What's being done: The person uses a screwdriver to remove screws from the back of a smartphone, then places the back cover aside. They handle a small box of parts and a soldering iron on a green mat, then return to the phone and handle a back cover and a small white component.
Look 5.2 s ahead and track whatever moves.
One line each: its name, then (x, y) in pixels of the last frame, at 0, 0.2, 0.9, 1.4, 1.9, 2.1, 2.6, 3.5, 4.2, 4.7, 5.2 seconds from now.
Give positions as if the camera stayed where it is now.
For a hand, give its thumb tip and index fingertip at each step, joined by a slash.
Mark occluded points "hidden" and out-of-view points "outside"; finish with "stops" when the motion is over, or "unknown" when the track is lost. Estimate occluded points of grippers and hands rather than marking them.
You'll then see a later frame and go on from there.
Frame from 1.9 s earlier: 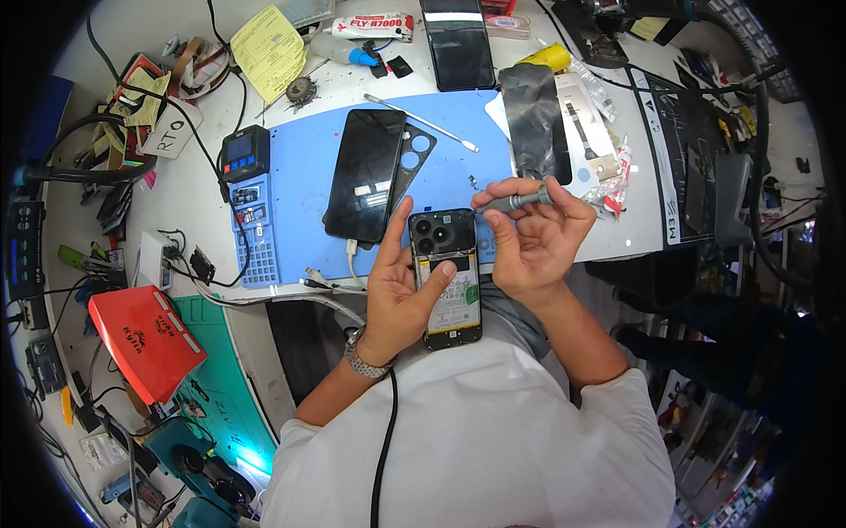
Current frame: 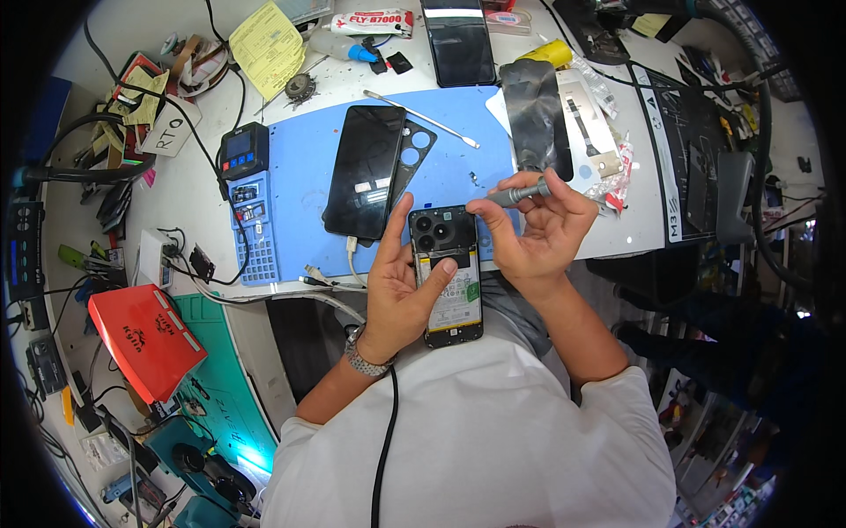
opened smartphone with exposed battery: (447, 276) (447, 276) (446, 277) (447, 276) (447, 276) (447, 276) (448, 273) (448, 274) (446, 274) (384, 273) (365, 257)
gray precision screwdriver: (513, 195) (505, 201) (478, 181) (484, 196) (486, 192) (480, 183) (515, 209) (529, 243) (536, 200) (514, 141) (525, 155)
left hand: (454, 267)/(405, 196) (453, 266)/(405, 196) (451, 265)/(407, 195) (453, 263)/(408, 192) (450, 264)/(403, 192) (449, 266)/(405, 193) (451, 260)/(407, 192) (452, 259)/(408, 192) (452, 262)/(407, 193) (358, 258)/(348, 214) (296, 249)/(361, 195)
right hand: (477, 206)/(544, 171) (469, 213)/(533, 174) (495, 189)/(489, 169) (477, 200)/(493, 172) (488, 200)/(493, 180) (487, 192)/(493, 175) (484, 225)/(540, 179) (513, 252)/(565, 203) (522, 204)/(565, 171) (502, 159)/(525, 125) (556, 167)/(576, 151)

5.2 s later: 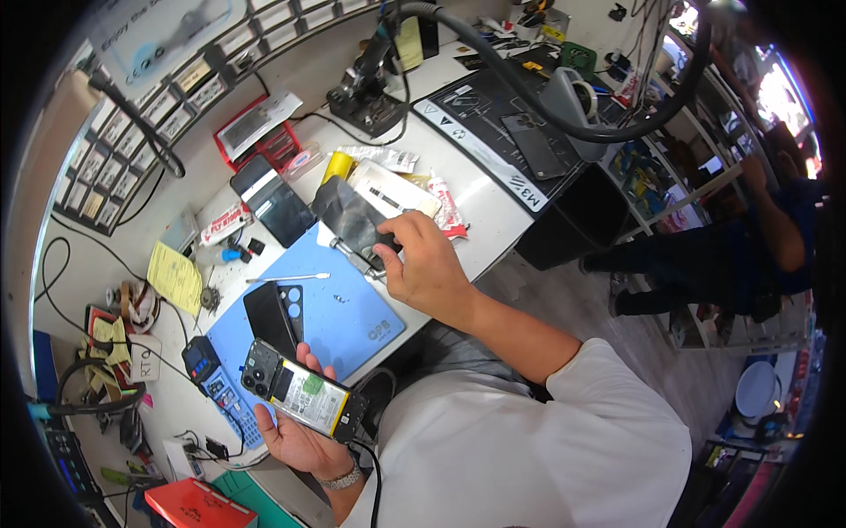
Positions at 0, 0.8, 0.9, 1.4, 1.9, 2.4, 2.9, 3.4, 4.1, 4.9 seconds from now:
opened smartphone with exposed battery: (301, 392) (323, 383) (325, 382) (311, 372) (302, 361) (315, 347) (317, 341) (311, 338) (303, 344) (306, 338)
dark phone back cover: (533, 147) (534, 141) (540, 145) (431, 185) (323, 330) (327, 334) (319, 335) (302, 337) (313, 325) (334, 287)
left hand: (256, 407)/(275, 355) (296, 390)/(308, 348) (300, 387)/(310, 346) (278, 373)/(303, 330) (316, 355)/(315, 316) (325, 325)/(325, 303) (323, 321)/(306, 301) (333, 320)/(295, 302) (324, 331)/(309, 307) (331, 319)/(313, 303)
right hand: (384, 250)/(387, 228) (530, 171)/(539, 168) (535, 180)/(544, 170) (479, 209)/(481, 207) (389, 311)/(388, 320) (381, 324)/(383, 331) (377, 331)/(374, 324) (365, 368)/(357, 325) (359, 355)/(352, 323) (400, 269)/(372, 304)

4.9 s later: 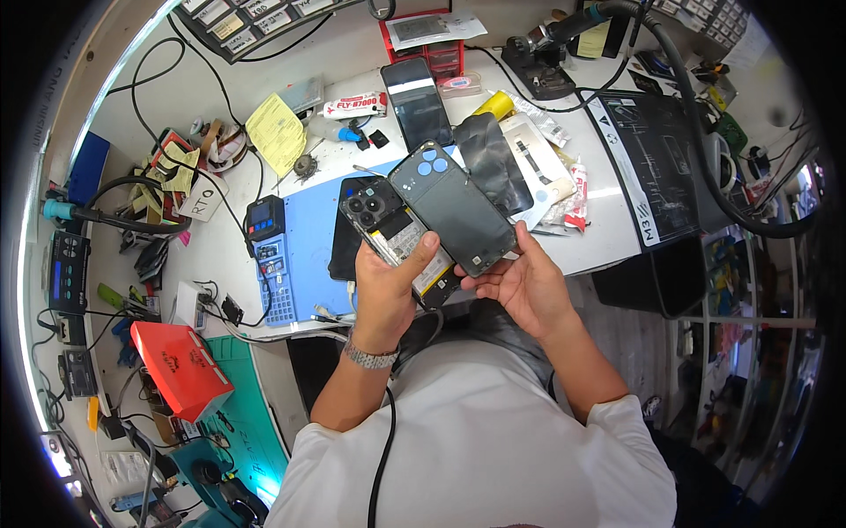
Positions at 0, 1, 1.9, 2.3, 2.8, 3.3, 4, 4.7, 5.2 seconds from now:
opened smartphone with exposed battery: (399, 243) (387, 288) (408, 295) (411, 299) (407, 308) (404, 284) (397, 287) (392, 273) (398, 285)
dark phone back cover: (453, 209) (412, 263) (440, 286) (444, 289) (433, 287) (427, 278) (416, 277) (408, 272) (418, 274)
gray tape dispenser: (714, 178) (714, 178) (714, 178) (714, 178) (714, 178) (714, 178) (712, 177) (683, 173) (686, 173)
left hand: (436, 236)/(423, 213) (397, 277)/(414, 230) (448, 318)/(440, 258) (457, 326)/(442, 264) (439, 321)/(426, 265) (405, 298)/(420, 243) (393, 295)/(409, 241) (387, 288)/(407, 238) (393, 287)/(412, 235)
right hand: (518, 225)/(475, 244) (482, 264)/(468, 290) (465, 270)/(466, 261) (464, 273)/(467, 267) (459, 275)/(462, 269) (508, 239)/(509, 237) (700, 195)/(723, 213) (657, 221)/(673, 202) (666, 197)/(690, 209)

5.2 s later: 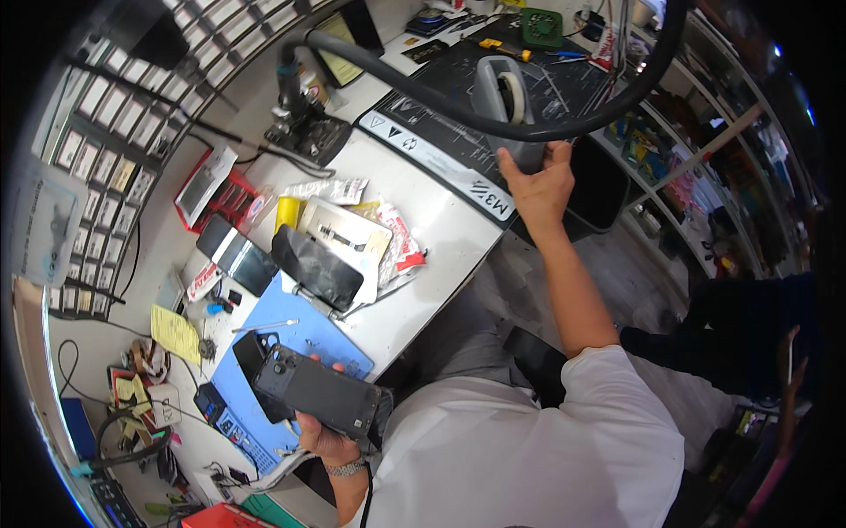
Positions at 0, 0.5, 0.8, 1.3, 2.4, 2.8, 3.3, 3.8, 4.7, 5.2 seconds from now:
opened smartphone with exposed battery: (311, 409) (314, 410) (314, 410) (319, 407) (325, 404) (323, 405) (325, 404) (326, 403) (311, 419) (255, 444)
dark phone back cover: (320, 392) (321, 388) (318, 387) (322, 384) (328, 380) (327, 383) (330, 382) (332, 384) (308, 363) (303, 359)
gray tape dispenser: (509, 110) (480, 141) stops
left hand: (302, 419)/(301, 361) (319, 414)/(310, 356) (323, 414)/(312, 359) (331, 411)/(319, 362) (347, 405)/(323, 362) (339, 405)/(323, 363) (338, 405)/(324, 365) (335, 404)/(326, 366) (304, 412)/(295, 391) (251, 437)/(231, 425)
right hand: (502, 153)/(538, 140) (417, 268)/(417, 258) (347, 353)/(344, 345) (337, 358)/(340, 353) (342, 354)/(345, 350) (343, 358)/(346, 351) (346, 357)/(347, 352) (350, 357)/(349, 351) (325, 347)/(331, 340) (309, 364)/(320, 348)

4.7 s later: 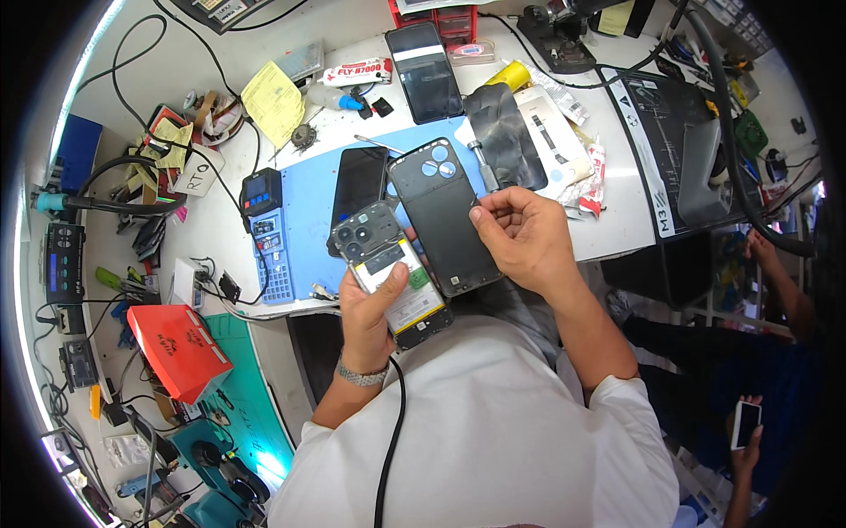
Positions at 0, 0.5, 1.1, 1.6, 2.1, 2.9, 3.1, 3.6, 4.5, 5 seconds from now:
opened smartphone with exposed battery: (394, 276) (284, 265) (305, 239) stops
dark phone back cover: (444, 218) (446, 211) (449, 199) (451, 206) stops
red and white Kylin box: (178, 350) (178, 350) (178, 350) (178, 350) (179, 353) (150, 294) (153, 285) stops
open cardboard parts box: hidden hidden hidden (173, 410) (173, 410) (173, 410) (173, 410) (175, 405) (191, 393) (206, 354)
left hand: (401, 264)/(398, 236) (286, 255)/(269, 229) (310, 233)/(287, 209) (307, 238)/(256, 221) (224, 339)/(200, 411) (174, 314)/(151, 352) (176, 361)/(160, 402) (185, 375)/(184, 398) (204, 378)/(199, 395) (256, 374)/(253, 384)
right hand: (471, 216)/(476, 213) (445, 221)/(462, 213) (486, 188)/(491, 187) (531, 164)/(532, 163) (529, 167)/(531, 164) (529, 171)/(531, 170) (529, 172)/(531, 169) (528, 172)/(527, 167) (511, 184)/(514, 180) (521, 186)/(524, 183)

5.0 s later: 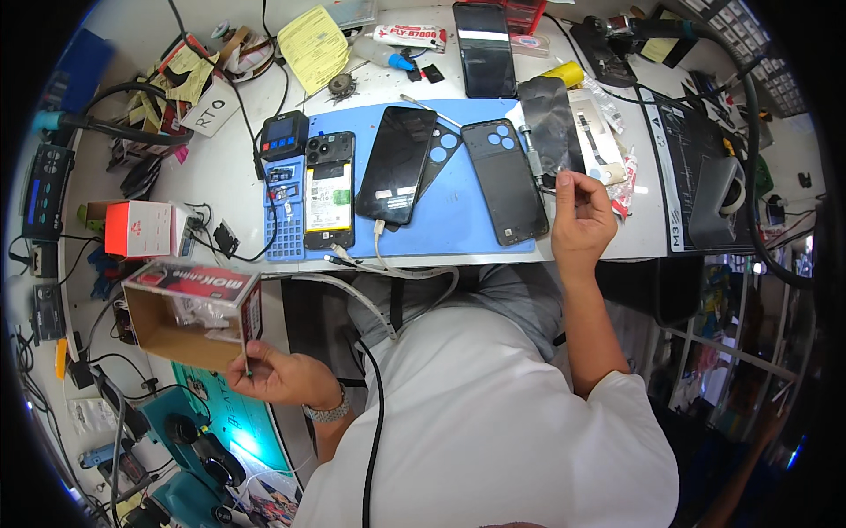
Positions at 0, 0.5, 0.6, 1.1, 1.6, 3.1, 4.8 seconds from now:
open cardboard parts box: (194, 314) (238, 227) (245, 223) (270, 209) (280, 205) (167, 299) (178, 303)
bunch of small plastic parts packets: (202, 313) (255, 222) (258, 217) (256, 209) (284, 227) (188, 291) (191, 305)
left hand: (247, 342)/(242, 354) (290, 290)/(283, 293) (291, 289)/(288, 292) (305, 287)/(306, 287) (305, 288)/(308, 288) (223, 338)/(214, 347) (221, 346)/(204, 357)
right hand: (560, 178)/(563, 175) (486, 185)/(487, 174) (434, 199)/(429, 186) (294, 211)/(268, 197) (328, 254)/(320, 240) (306, 125)/(290, 124) (324, 182)/(287, 178)

